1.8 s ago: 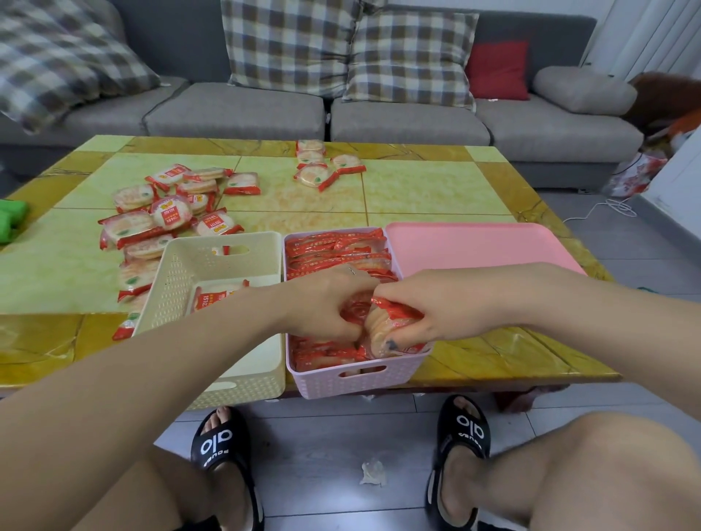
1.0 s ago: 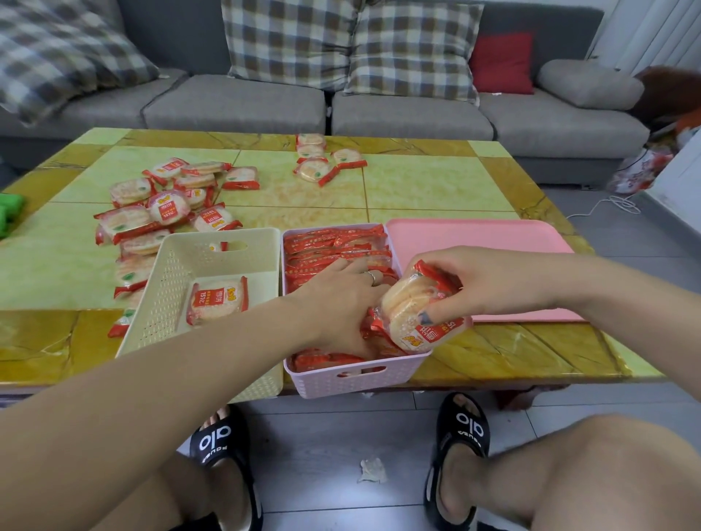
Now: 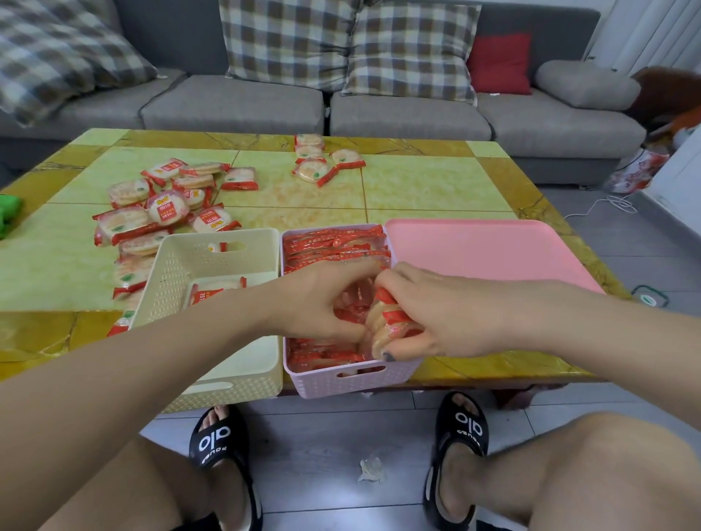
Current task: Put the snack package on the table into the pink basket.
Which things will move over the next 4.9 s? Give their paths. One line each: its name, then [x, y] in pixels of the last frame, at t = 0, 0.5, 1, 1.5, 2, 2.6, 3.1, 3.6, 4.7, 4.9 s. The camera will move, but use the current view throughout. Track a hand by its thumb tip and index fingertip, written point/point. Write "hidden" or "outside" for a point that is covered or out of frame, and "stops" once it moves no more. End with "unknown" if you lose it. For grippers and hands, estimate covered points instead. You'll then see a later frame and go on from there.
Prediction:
small stack of red rice cracker packets: [391, 325] [388, 342] [385, 345] [394, 344] stops
red rice cracker packet: [356, 296] [382, 293] [343, 261] [345, 254] [352, 251] [332, 284] [317, 302] [312, 305] [324, 304] [324, 304]
left hand: [370, 334]/[385, 288] [365, 290]/[365, 286] [321, 260]/[323, 259] [319, 260]/[321, 257] [324, 304]/[319, 299] [327, 318]/[325, 320] [309, 298]/[290, 289] [309, 297]/[295, 290] [294, 265]/[282, 269] [298, 257]/[282, 261]
right hand: [382, 351]/[387, 307] [399, 339]/[403, 297] [394, 369]/[384, 338] [352, 264]/[365, 198] [355, 257]/[356, 241] [336, 293]/[347, 286] [323, 302]/[317, 289] [308, 316]/[309, 273] [397, 272]/[389, 294] [408, 259]/[406, 283]

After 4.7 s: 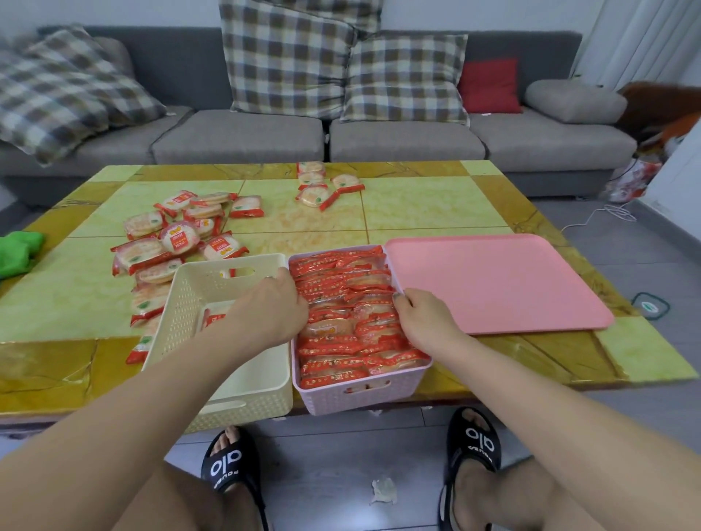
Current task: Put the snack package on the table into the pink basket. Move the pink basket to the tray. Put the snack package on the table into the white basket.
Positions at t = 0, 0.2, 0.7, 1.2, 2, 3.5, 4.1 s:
pink perforated basket: [350, 328] [357, 321] [437, 250] [512, 270] [543, 270] [512, 252] [512, 252]
bunch of red rice cracker packets: hidden hidden [355, 268] [355, 268] [355, 268] [343, 266] [292, 274]
red rice cracker packet: hidden hidden hidden hidden hidden [172, 268] [206, 256]
left hand: [300, 288]/[289, 292] [303, 280]/[288, 284] [400, 213]/[388, 221] [492, 236]/[485, 245] [519, 235]/[491, 228] [202, 280]/[163, 262] [220, 296]/[198, 247]
right hand: [398, 290]/[391, 312] [406, 277]/[406, 301] [500, 214]/[498, 235] [557, 239]/[542, 246] [591, 221]/[592, 215] [319, 267]/[330, 246] [271, 249]/[292, 226]

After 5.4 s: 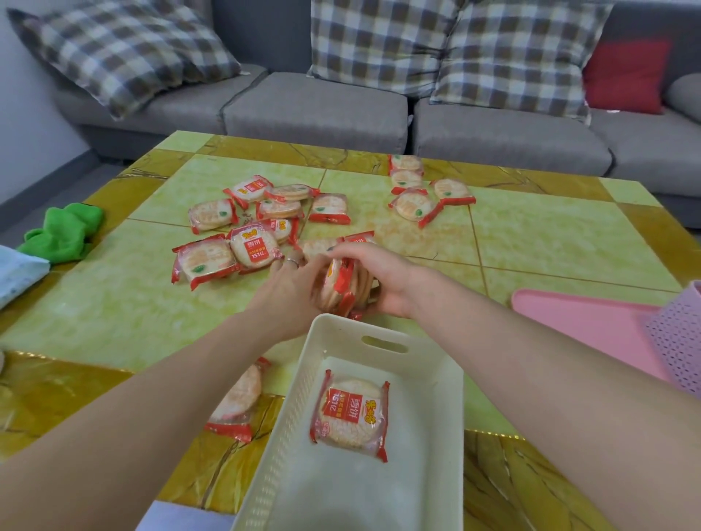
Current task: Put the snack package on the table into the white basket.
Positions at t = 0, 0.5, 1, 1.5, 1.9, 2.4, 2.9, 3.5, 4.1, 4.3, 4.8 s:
bunch of red rice cracker packets: [344, 285] [382, 259] [341, 437] stops
red rice cracker packet: [235, 397] [235, 397] [235, 397] [281, 340] [364, 253] [365, 233] [344, 238] [331, 230] hidden hidden hidden
red rice cracker packet: [452, 192] [452, 192] [452, 192] [452, 192] [451, 190] [402, 198] [396, 223] [416, 240] [375, 256] [375, 255] [379, 194]
red rice cracker packet: [415, 206] [415, 206] [415, 206] [415, 206] [415, 206] [392, 217] [385, 228] [385, 228] [382, 248] [379, 248] [385, 168]
red rice cracker packet: [406, 180] [406, 180] [406, 180] [406, 180] [406, 180] [368, 187] [371, 187] [371, 187] [371, 187] [371, 187] hidden
red rice cracker packet: [318, 250] [318, 250] [318, 250] [318, 250] [318, 250] [318, 250] [325, 255] [340, 230] [331, 238] [334, 241] [328, 185]
left hand: [334, 314]/[330, 257] [379, 347]/[394, 243] [330, 376]/[308, 321] [306, 365]/[280, 316] [374, 275]/[373, 231] [383, 255]/[371, 204] [326, 308]/[318, 230] [356, 230]/[327, 216] [349, 243]/[312, 225] [348, 255]/[312, 227] [346, 171]/[309, 195]
right hand: [324, 256]/[328, 270] [391, 245]/[374, 264] [415, 314]/[420, 336] [405, 286]/[413, 275] [428, 197]/[445, 184] [389, 205]/[382, 201] [378, 228]/[393, 199] [402, 235]/[420, 216] [363, 256]/[379, 233] [362, 255]/[382, 230] [370, 178]/[377, 184]

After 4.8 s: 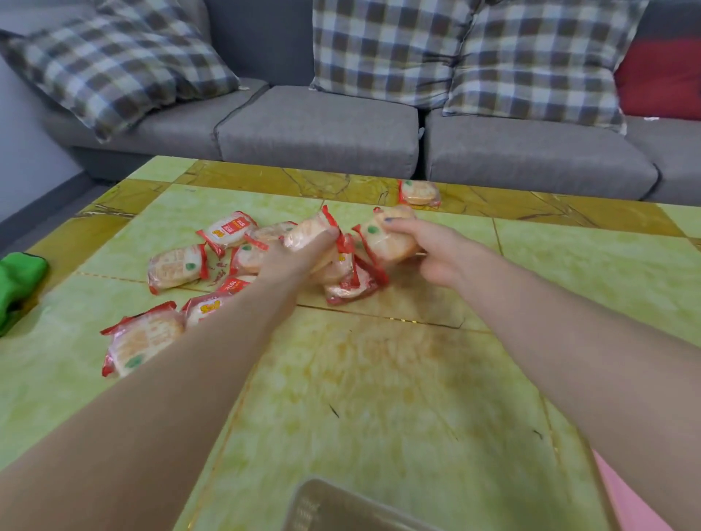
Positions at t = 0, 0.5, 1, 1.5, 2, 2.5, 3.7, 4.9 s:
white perforated basket: [348, 511] [348, 511] [348, 511] outside [461, 528] outside stops
red rice cracker packet: [387, 238] [387, 255] [529, 509] outside [511, 496] outside outside outside
red rice cracker packet: [394, 219] [396, 238] hidden hidden hidden hidden hidden hidden
red rice cracker packet: [353, 279] [358, 303] [377, 433] hidden hidden hidden hidden hidden
red rice cracker packet: [315, 241] [333, 260] outside hidden hidden hidden hidden hidden
red rice cracker packet: hidden hidden hidden hidden hidden [449, 508] [488, 508] [474, 468]
left hand: [341, 219]/[298, 242] [361, 240]/[310, 254] outside/[357, 420] outside outside/[395, 484] [449, 452]/[440, 480] [476, 471]/[438, 454] [482, 520]/[472, 416]
right hand: [374, 223]/[384, 227] [370, 242]/[369, 248] [486, 486]/[438, 477] outside [550, 483]/[534, 430] outside [539, 520]/[500, 448] [505, 466]/[505, 462]

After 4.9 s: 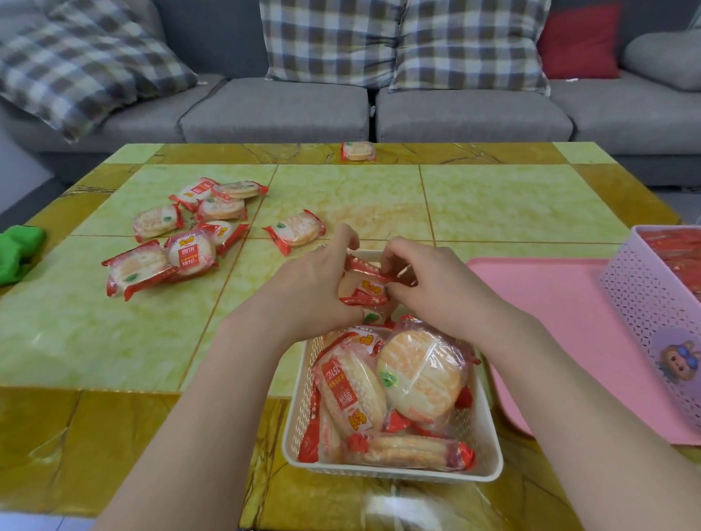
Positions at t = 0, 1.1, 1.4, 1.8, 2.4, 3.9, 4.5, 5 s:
red rice cracker packet: [365, 285] [374, 285] [371, 279] [362, 277] [347, 267] [376, 272] hidden hidden
red rice cracker packet: [356, 339] hidden hidden [362, 322] [350, 304] [370, 306] [375, 301] [379, 297]
red rice cracker packet: hidden hidden hidden hidden hidden [398, 326] [412, 318] [416, 299]
left hand: [370, 312]/[361, 253] [366, 291]/[371, 252] [353, 285]/[359, 256] [356, 280]/[354, 248] [364, 278]/[355, 237] [354, 290]/[398, 265] [368, 303]/[395, 267] [391, 322]/[400, 261]
right hand: [388, 285]/[382, 276] [383, 281]/[384, 255] [370, 320]/[385, 279] [376, 322]/[365, 307] [379, 284]/[361, 282] [414, 321]/[396, 307] [424, 334]/[395, 290] [438, 279]/[404, 252]

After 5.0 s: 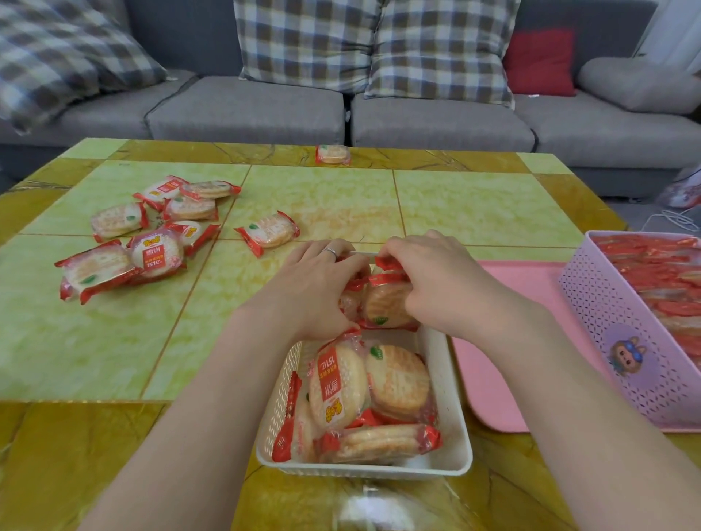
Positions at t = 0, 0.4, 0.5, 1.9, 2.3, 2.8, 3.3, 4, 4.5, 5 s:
red rice cracker packet: [396, 380] [396, 380] [396, 380] [396, 380] [396, 380] [396, 380] [396, 380] [392, 386] [403, 402] [405, 427]
red rice cracker packet: [337, 383] [337, 383] [337, 383] [337, 383] [337, 383] [337, 383] [337, 383] [345, 357] [348, 340] [348, 332]
red rice cracker packet: hidden hidden hidden [355, 270] [353, 271] [354, 272] [355, 274] [355, 294] stops
left hand: [364, 323]/[374, 263] [348, 301]/[366, 270] [348, 299]/[366, 271] [346, 316]/[363, 252] [324, 318]/[351, 237] [321, 304]/[340, 237] [346, 319]/[347, 237] [353, 350]/[335, 330] [335, 307]/[358, 282] [350, 319]/[361, 292]
right hand: [410, 280]/[377, 254] [397, 293]/[382, 281] [399, 288]/[385, 268] [394, 291]/[390, 268] [387, 291]/[378, 237] [388, 288]/[380, 265] [387, 286]/[382, 266] [389, 371]/[366, 329] [386, 382]/[368, 341] [382, 404]/[378, 356]

